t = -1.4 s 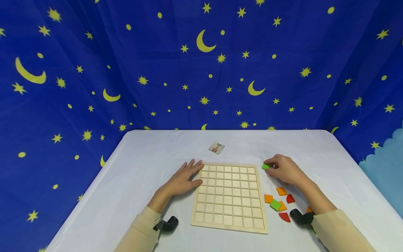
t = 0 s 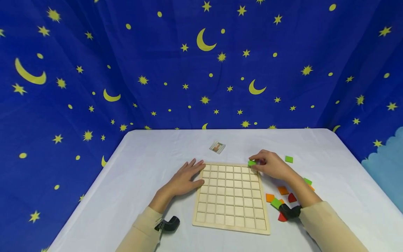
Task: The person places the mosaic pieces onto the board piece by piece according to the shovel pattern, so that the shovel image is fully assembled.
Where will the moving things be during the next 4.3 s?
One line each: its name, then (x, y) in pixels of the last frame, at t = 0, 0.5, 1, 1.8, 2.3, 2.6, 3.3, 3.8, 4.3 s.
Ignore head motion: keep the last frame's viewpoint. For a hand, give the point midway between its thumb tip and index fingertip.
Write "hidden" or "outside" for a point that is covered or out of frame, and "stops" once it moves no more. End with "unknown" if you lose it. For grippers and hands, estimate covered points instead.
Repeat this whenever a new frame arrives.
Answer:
green square tile: (251, 163) (243, 162) (235, 163) (225, 165) (222, 167) stops
right hand: (249, 164) (241, 163) (233, 163) (222, 166) (220, 169) (219, 169) (223, 166) (236, 164) (256, 158)

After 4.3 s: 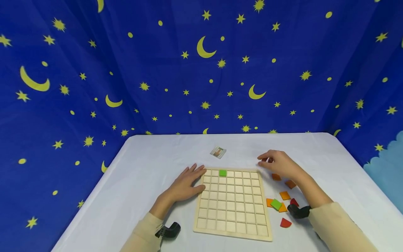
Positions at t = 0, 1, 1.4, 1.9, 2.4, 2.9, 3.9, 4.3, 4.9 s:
green square tile: (290, 163) (290, 163) (290, 164) (290, 164) (291, 165) (291, 166) (276, 166) (269, 164) (263, 164)
right hand: (256, 162) (291, 162) (291, 166) (289, 165) (289, 166) (289, 165) (275, 166) (270, 165) (263, 165)

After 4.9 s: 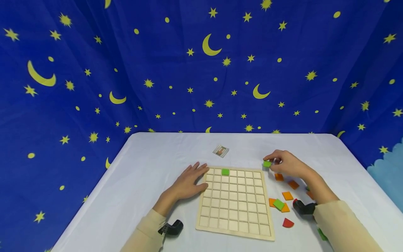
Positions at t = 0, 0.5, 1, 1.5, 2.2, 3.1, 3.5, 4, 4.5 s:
green square tile: (267, 164) (261, 165) (252, 166) (245, 167) (237, 170) (233, 172) stops
right hand: (266, 165) (260, 165) (251, 166) (244, 166) (236, 170) (231, 173) (233, 174) (234, 173) (243, 169)

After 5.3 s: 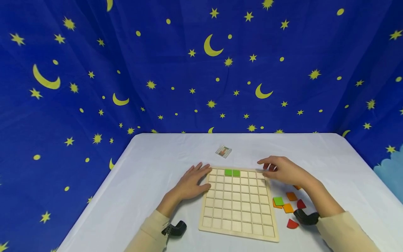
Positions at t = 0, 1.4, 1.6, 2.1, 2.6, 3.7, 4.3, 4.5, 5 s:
green square tile: (316, 188) (316, 188) (316, 188) (316, 188) (316, 184) (313, 186) (312, 184) (310, 183) (304, 181)
right hand: (259, 170) (294, 176) (300, 178) (313, 182) (313, 183) (310, 186) (309, 184) (308, 184) (301, 183)

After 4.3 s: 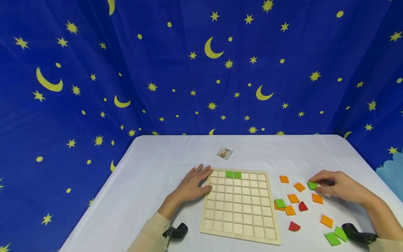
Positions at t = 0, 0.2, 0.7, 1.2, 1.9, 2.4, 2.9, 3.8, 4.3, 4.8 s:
green square tile: (313, 185) (312, 185) (306, 183) (293, 179) (279, 176) (273, 174) (266, 174) (253, 173) (248, 174) (245, 175)
right hand: (310, 186) (309, 185) (302, 184) (289, 181) (275, 177) (270, 176) (263, 175) (251, 174) (245, 175) (243, 176)

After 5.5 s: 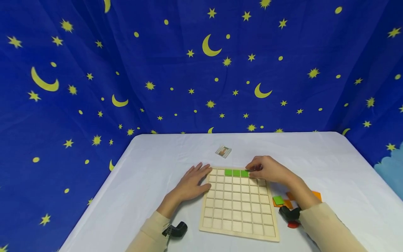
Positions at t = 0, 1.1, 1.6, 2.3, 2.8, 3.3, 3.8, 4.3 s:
orange square tile: hidden (282, 176) (283, 177) (279, 174) (273, 172) (267, 172) (260, 173) (256, 175)
right hand: (247, 174) (275, 175) (279, 178) (275, 175) (270, 173) (264, 173) (257, 174) (252, 176)

